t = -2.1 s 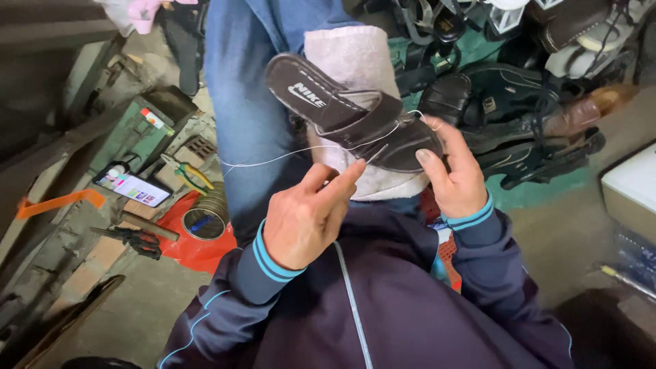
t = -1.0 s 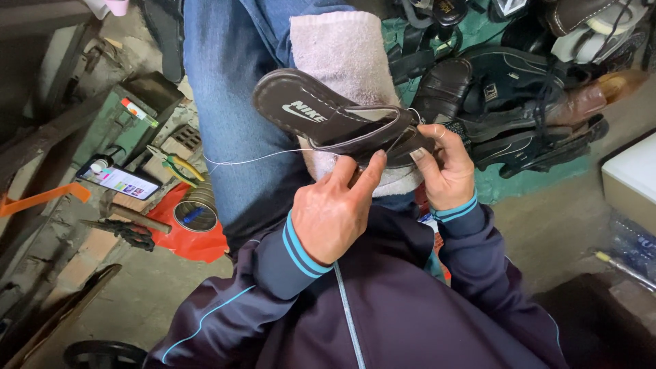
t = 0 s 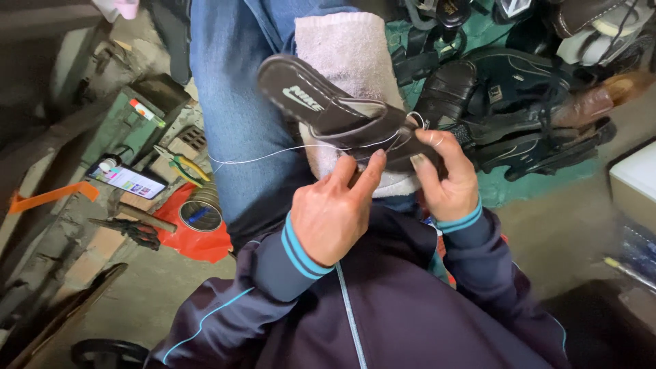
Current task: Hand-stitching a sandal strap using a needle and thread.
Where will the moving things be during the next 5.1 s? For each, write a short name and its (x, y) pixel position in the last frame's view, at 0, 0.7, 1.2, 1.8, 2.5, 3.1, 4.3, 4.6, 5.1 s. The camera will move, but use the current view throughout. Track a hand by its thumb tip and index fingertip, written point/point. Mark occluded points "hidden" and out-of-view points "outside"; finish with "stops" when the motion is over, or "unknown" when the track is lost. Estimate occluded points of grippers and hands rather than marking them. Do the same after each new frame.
dark brown Nike sandal: (351, 121) (332, 143) (327, 128) (330, 126) (307, 146) (306, 165) (300, 161) (303, 148) (315, 159)
stitching awl needle: (391, 146) hidden hidden hidden (329, 154) hidden (252, 168) (243, 176) (304, 155)
white thread: (289, 150) (244, 164) (294, 137) (297, 131) (366, 157) (338, 184) (261, 163) (263, 158) (285, 146)
left hand: (364, 187)/(384, 156) (300, 182)/(328, 163) (309, 168)/(330, 152) (320, 156)/(336, 150) (295, 170)/(300, 169) (308, 194)/(307, 176) (271, 168)/(235, 185) (256, 178)/(227, 197) (301, 161)/(302, 155)
right hand: (418, 154)/(420, 131) (359, 182)/(363, 154) (361, 174)/(359, 151) (367, 171)/(368, 144) (402, 139)/(406, 152) (383, 198)/(369, 205) (329, 169)/(319, 136) (345, 179)/(326, 168) (309, 210)/(325, 145)

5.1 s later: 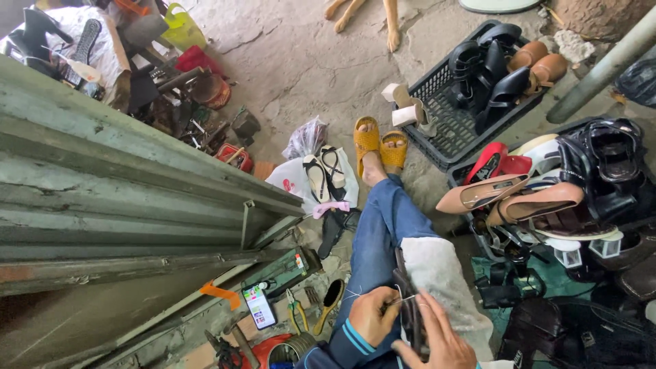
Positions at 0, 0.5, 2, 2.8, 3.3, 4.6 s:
dark brown Nike sandal: (408, 302) (433, 288) (430, 282) (396, 293) (407, 293) (398, 299)
stitching awl needle: (401, 300) (408, 287) (448, 303) (388, 309) (395, 301) (392, 320)
white thread: (390, 290) (430, 285) (366, 294) (353, 291) (342, 291) (384, 309)
left hand: (398, 303)/(399, 301) (406, 293)/(405, 289) (431, 297)/(432, 303) (379, 314)/(382, 306) (383, 294)/(384, 277) (383, 314)/(380, 289)
right hand: (396, 343)/(417, 294) (464, 318)/(473, 309) (469, 315)/(477, 306) (416, 343)/(427, 313) (439, 334)/(453, 327) (469, 315)/(470, 299)

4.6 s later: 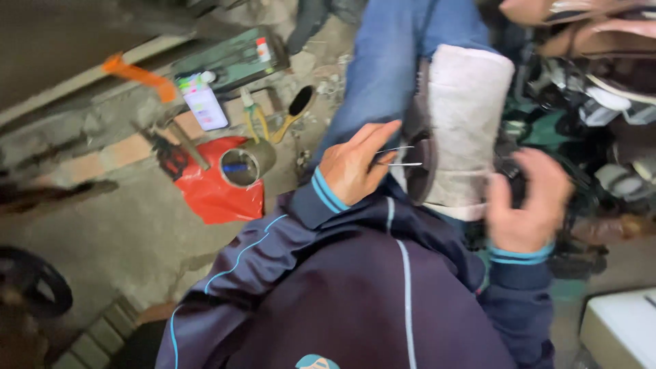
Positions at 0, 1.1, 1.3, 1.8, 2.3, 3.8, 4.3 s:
dark brown Nike sandal: (419, 141) (449, 131) (446, 133) (456, 127) (453, 131) (459, 130) (440, 138)
stitching awl needle: (402, 164) (468, 194) (474, 194) (462, 149) (460, 157) (502, 135) (500, 139)
white thread: (395, 150) (360, 151) (366, 149) (367, 135) (429, 118) (357, 145) (352, 154)
left hand: (391, 155)/(397, 123) (445, 177)/(469, 162) (451, 176)/(472, 165) (439, 158)/(466, 128) (413, 182)/(438, 160) (466, 152)/(486, 145) (466, 160)/(486, 148)
right hand: (501, 174)/(516, 159) (450, 210)/(484, 182) (448, 201)/(469, 192) (464, 190)/(461, 209) (450, 179)/(442, 210) (499, 165)/(523, 134) (488, 173)/(503, 150)

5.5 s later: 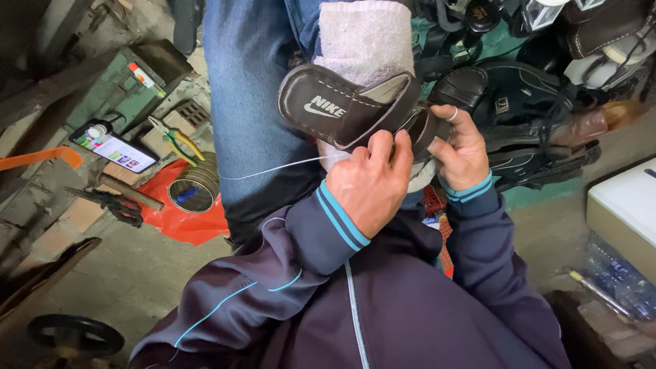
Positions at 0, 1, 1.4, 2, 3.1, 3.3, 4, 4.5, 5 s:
dark brown Nike sandal: (361, 111) (355, 141) (351, 132) (352, 129) (353, 126) (354, 122) (332, 154) (342, 157) (341, 158)
stitching awl needle: (409, 120) hidden hidden hidden hidden hidden (353, 169) (372, 169) (371, 170)
white thread: (282, 167) (321, 150) (321, 144) (322, 135) hidden hidden (408, 143) (387, 182) (377, 173)
left hand: (392, 153)/(400, 134) (334, 173)/(359, 159) (349, 153)/(377, 139) (364, 148)/(379, 134) (367, 151)/(376, 137) (367, 151)/(376, 137) (316, 178)/(316, 175) (349, 184)/(330, 176) (351, 187)/(328, 176)
right hand: (423, 140)/(435, 111) (384, 175)/(399, 171) (390, 177)/(392, 155) (393, 172)/(397, 149) (396, 172)/(404, 152) (397, 171)/(405, 150) (471, 121)/(487, 120) (402, 191)/(395, 188) (388, 183)/(381, 167)

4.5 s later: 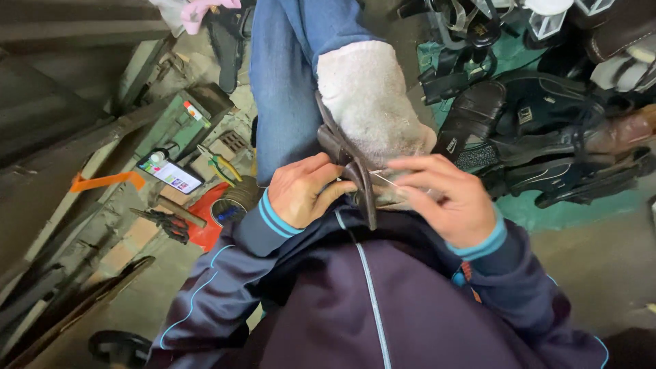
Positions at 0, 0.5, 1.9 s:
stitching awl needle: (375, 171) (374, 172) (327, 169)
left hand: (354, 185)/(338, 179) (357, 188)/(337, 181) (322, 177)/(314, 171)
right hand: (402, 188)/(396, 186) (390, 183)/(381, 168) (452, 163)/(462, 186)

